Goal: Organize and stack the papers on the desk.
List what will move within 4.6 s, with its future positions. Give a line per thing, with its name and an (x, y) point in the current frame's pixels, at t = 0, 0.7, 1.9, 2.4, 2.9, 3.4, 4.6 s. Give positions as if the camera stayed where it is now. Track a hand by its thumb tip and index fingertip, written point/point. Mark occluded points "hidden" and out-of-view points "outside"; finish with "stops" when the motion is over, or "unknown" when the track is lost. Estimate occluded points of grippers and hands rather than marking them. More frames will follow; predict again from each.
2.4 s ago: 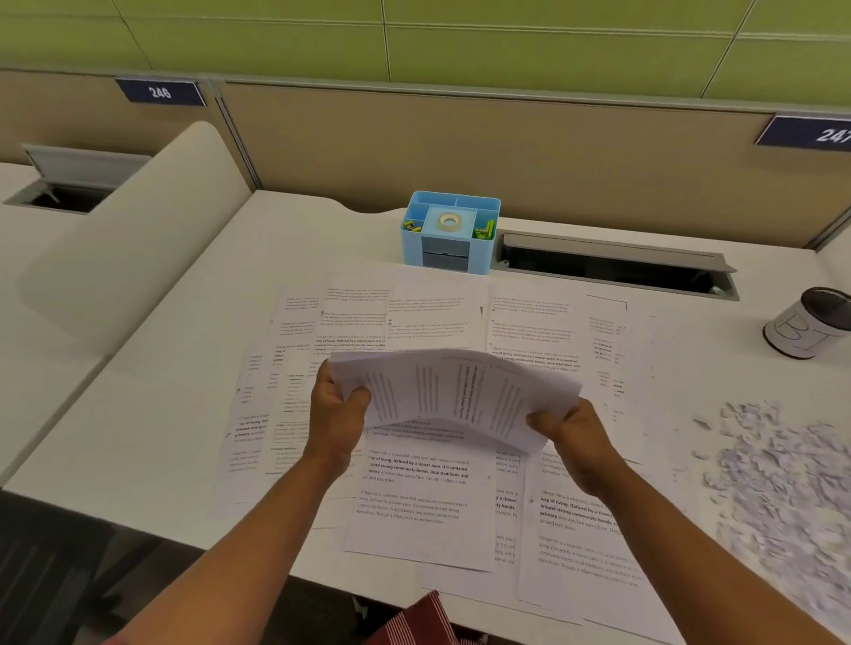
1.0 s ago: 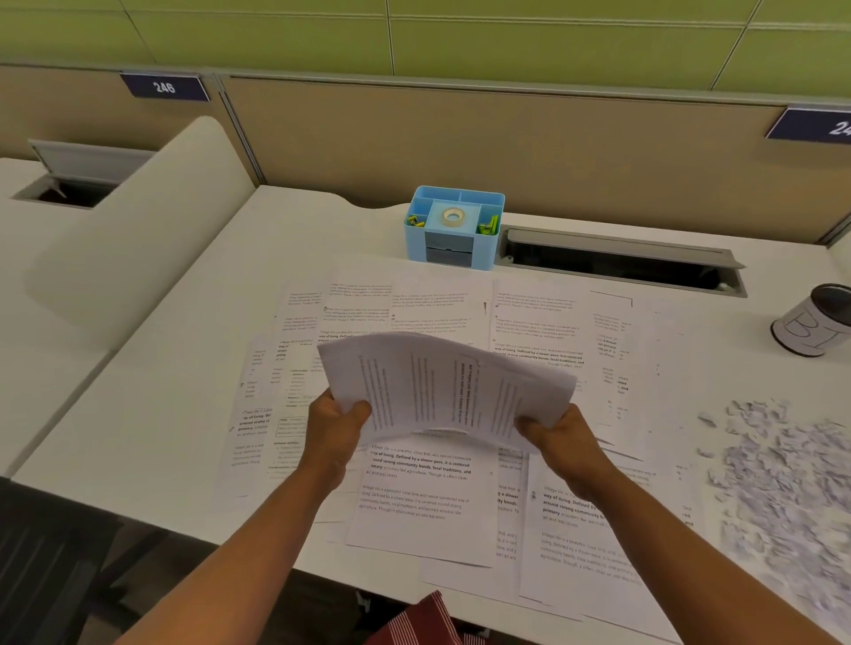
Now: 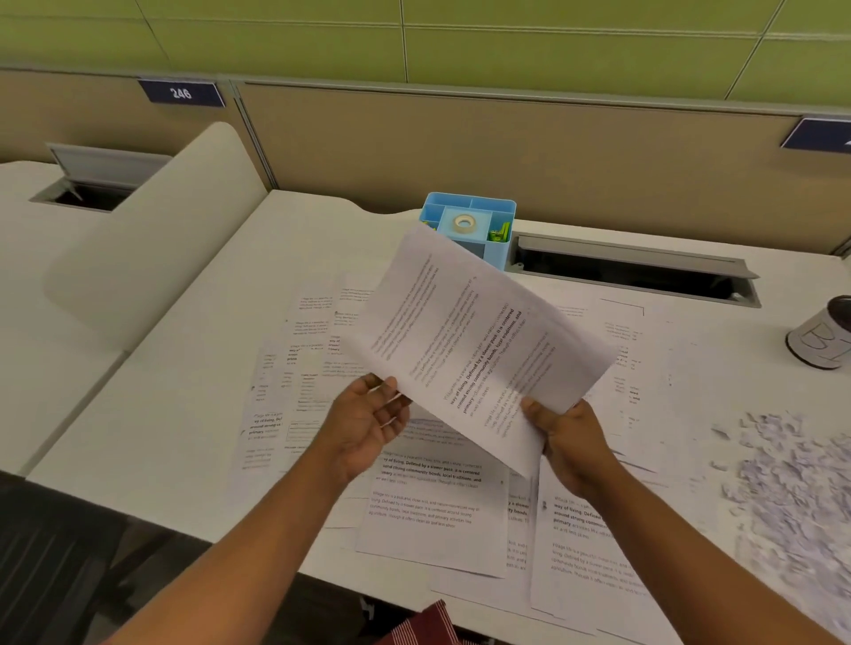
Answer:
stack of printed papers: (472, 348) (445, 389) (449, 375) (395, 370) (404, 363) (411, 359) (413, 359)
few printed sheets: (352, 319) (352, 319) (352, 319) (352, 319) (352, 319) (356, 332) (339, 426)
left hand: (398, 384)/(392, 382) (383, 380)/(389, 367) (363, 406)/(357, 399) (312, 393)/(287, 374) (317, 370)/(309, 372) (335, 328)/(324, 326) (307, 398)/(304, 394)
right hand: (524, 403)/(526, 382) (519, 402)/(509, 383) (484, 389)/(482, 374) (426, 377)/(426, 365) (433, 376)/(433, 364) (437, 374)/(437, 362) (439, 376)/(441, 361)

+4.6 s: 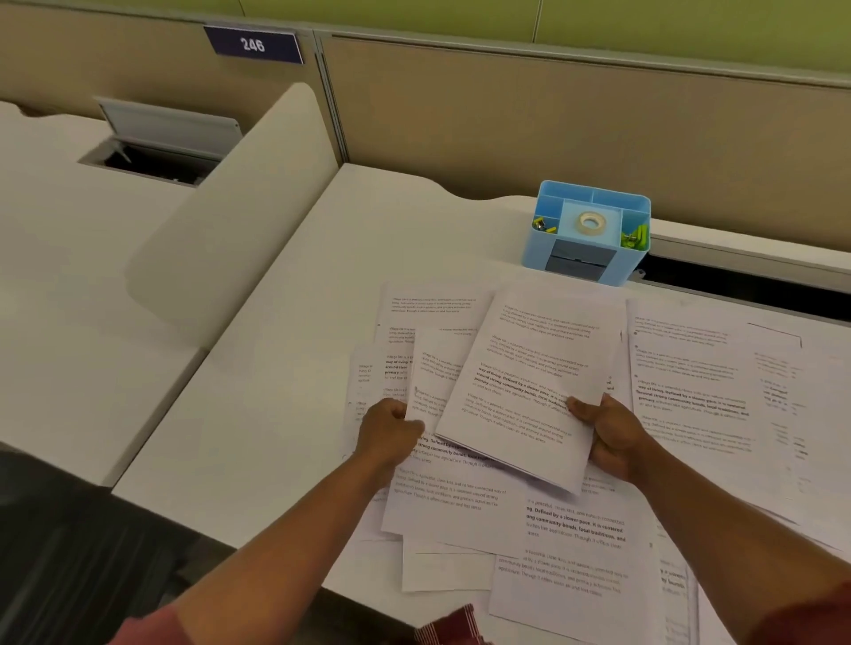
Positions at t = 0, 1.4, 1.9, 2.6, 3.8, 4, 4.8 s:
stack of printed papers: (529, 383) (540, 382) (535, 381) (549, 364) (520, 393) (549, 402) (653, 376)
few printed sheets: (452, 459) (431, 324) (425, 322) (449, 357) (500, 387) hidden hidden
left hand: (419, 426)/(417, 422) (380, 314)/(380, 295) (389, 314)/(398, 306) (392, 329)/(389, 330) (459, 373)/(458, 345) (492, 385)/(488, 357) (612, 415)/(604, 380)
right hand: (565, 408)/(561, 387) (540, 397)/(539, 379) (530, 400)/(526, 377) (546, 378)/(534, 365) (580, 396)/(562, 380) (605, 431)/(596, 390) (718, 464)/(703, 423)

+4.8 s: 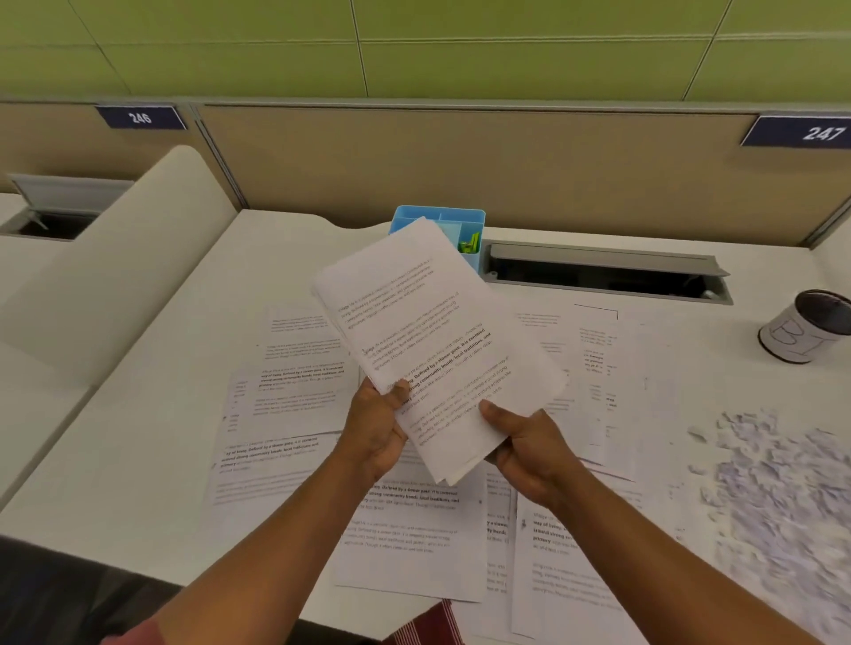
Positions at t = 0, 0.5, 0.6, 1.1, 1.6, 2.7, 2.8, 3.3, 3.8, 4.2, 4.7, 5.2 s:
stack of printed papers: (436, 348) (467, 355) (467, 353) (461, 385) (458, 399) (447, 412) (447, 409) (444, 412) (443, 407) (448, 372) (424, 365) (361, 375)
left hand: (411, 386)/(408, 359) (368, 373)/(363, 355) (365, 374)/(354, 354) (375, 394)/(358, 369) (361, 399)/(358, 375) (356, 416)/(355, 389) (356, 416)/(356, 390) (358, 431)/(364, 411) (361, 411)/(358, 393) (360, 407)/(352, 404) (387, 407)/(382, 391) (311, 385)/(308, 364)
right hand: (478, 411)/(480, 382) (534, 403)/(533, 373) (541, 397)/(537, 368) (542, 406)/(535, 382) (533, 421)/(527, 395) (522, 436)/(514, 411) (519, 433)/(511, 406) (515, 438)/(511, 407) (512, 414)/(507, 404) (507, 403)/(508, 381) (467, 412)/(475, 391) (443, 383)/(430, 370)

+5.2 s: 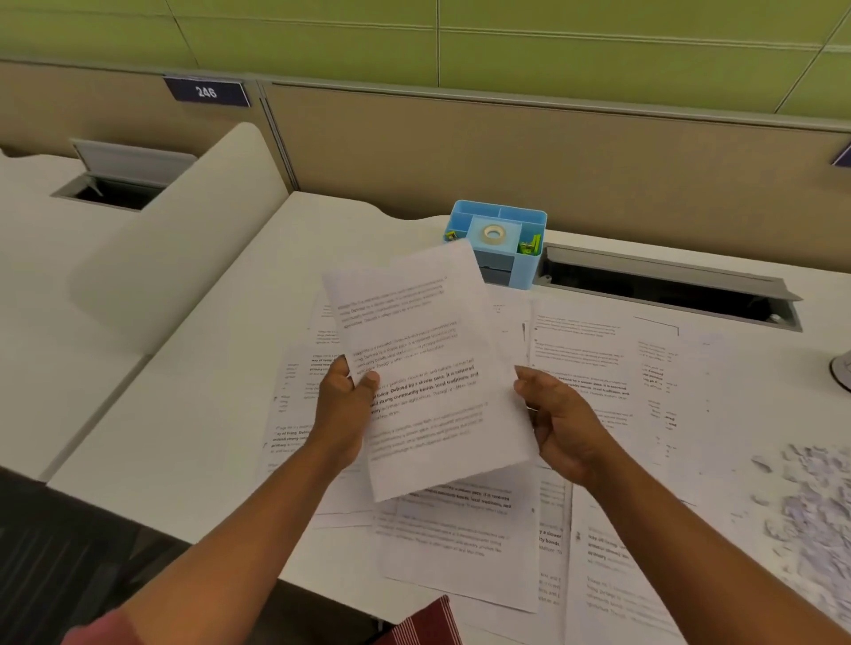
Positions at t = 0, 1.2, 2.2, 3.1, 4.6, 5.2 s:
few printed sheets: (322, 348) (322, 348) (322, 348) (344, 356) (301, 393) (251, 346)
single printed sheet: hidden (328, 455) (328, 455) (328, 455) hidden (322, 413)
left hand: (374, 375)/(372, 353) (316, 362)/(297, 352) (342, 370)/(306, 358) (338, 359)/(312, 345) (267, 366)/(260, 354) (212, 302)/(219, 293)
right hand: (515, 387)/(500, 372) (449, 367)/(448, 359) (455, 371)/(454, 363) stops

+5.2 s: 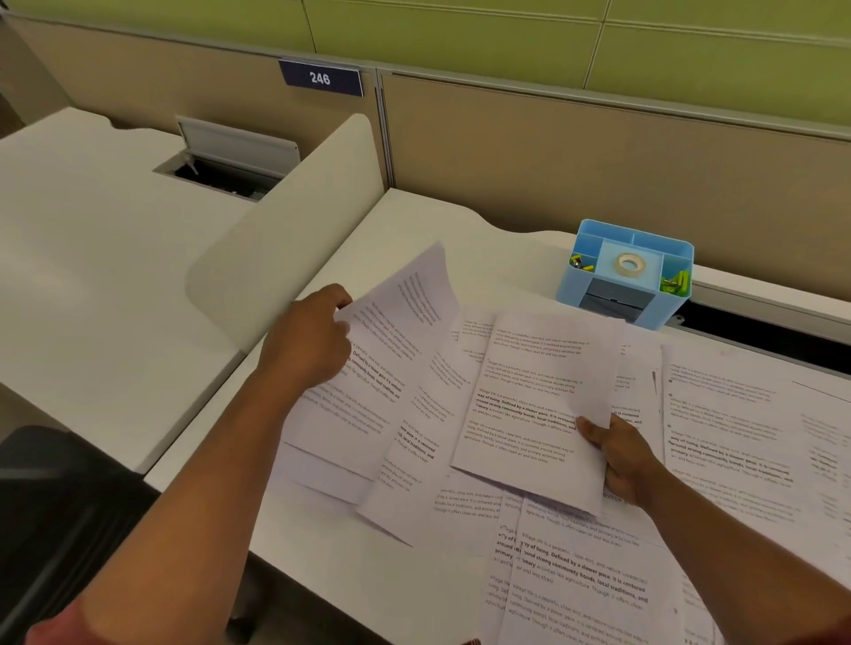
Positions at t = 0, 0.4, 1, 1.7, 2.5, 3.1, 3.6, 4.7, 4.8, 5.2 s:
stack of printed papers: (541, 406) (539, 406) (547, 404) (544, 425) (710, 438) (774, 402) (821, 464) (756, 477) (754, 487) (764, 504)
few printed sheets: (372, 372) (357, 338) (416, 330) (531, 407) hidden hidden hidden hidden hidden hidden
single printed sheet: (423, 446) (405, 429) (382, 421) stops
left hand: (340, 322)/(347, 311) (320, 290)/(326, 274) (368, 299)/(370, 281) (486, 390)/(482, 373) (647, 445)/(649, 411) (736, 451)/(717, 402) (648, 404)/(638, 378) (636, 453)/(648, 425) (628, 462)/(646, 441) (621, 444)/(642, 436)
right hand: (577, 423)/(573, 412) (578, 423)/(574, 412) (572, 422)/(569, 406) (643, 419)/(602, 411) (806, 497)/(788, 452) outside/(848, 475) outside outside outside outside

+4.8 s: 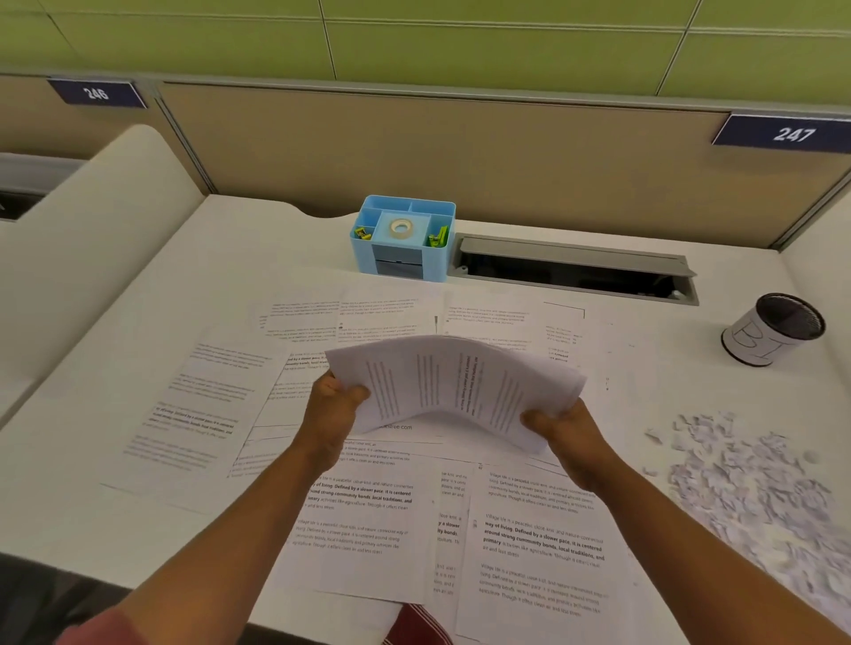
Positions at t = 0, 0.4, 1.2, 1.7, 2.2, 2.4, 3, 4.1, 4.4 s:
stack of printed papers: (452, 383) (443, 392) (441, 383) (439, 390) (423, 360) (400, 351) (342, 375) (333, 356) (334, 368)
left hand: (363, 388)/(372, 366) (339, 372)/(349, 361) (350, 398)/(356, 377) (356, 378)/(355, 358) (360, 396)/(357, 380) (356, 397)/(349, 374) (277, 371)/(281, 352) (274, 369)/(282, 347) (277, 366)/(279, 356)
right hand: (520, 418)/(520, 387) (528, 422)/(511, 396) (518, 419)/(508, 396) (516, 397)/(507, 385) (479, 404)/(483, 374) (453, 408)/(458, 379) (380, 399)/(379, 366) (356, 391)/(352, 373) (358, 388)/(360, 378)

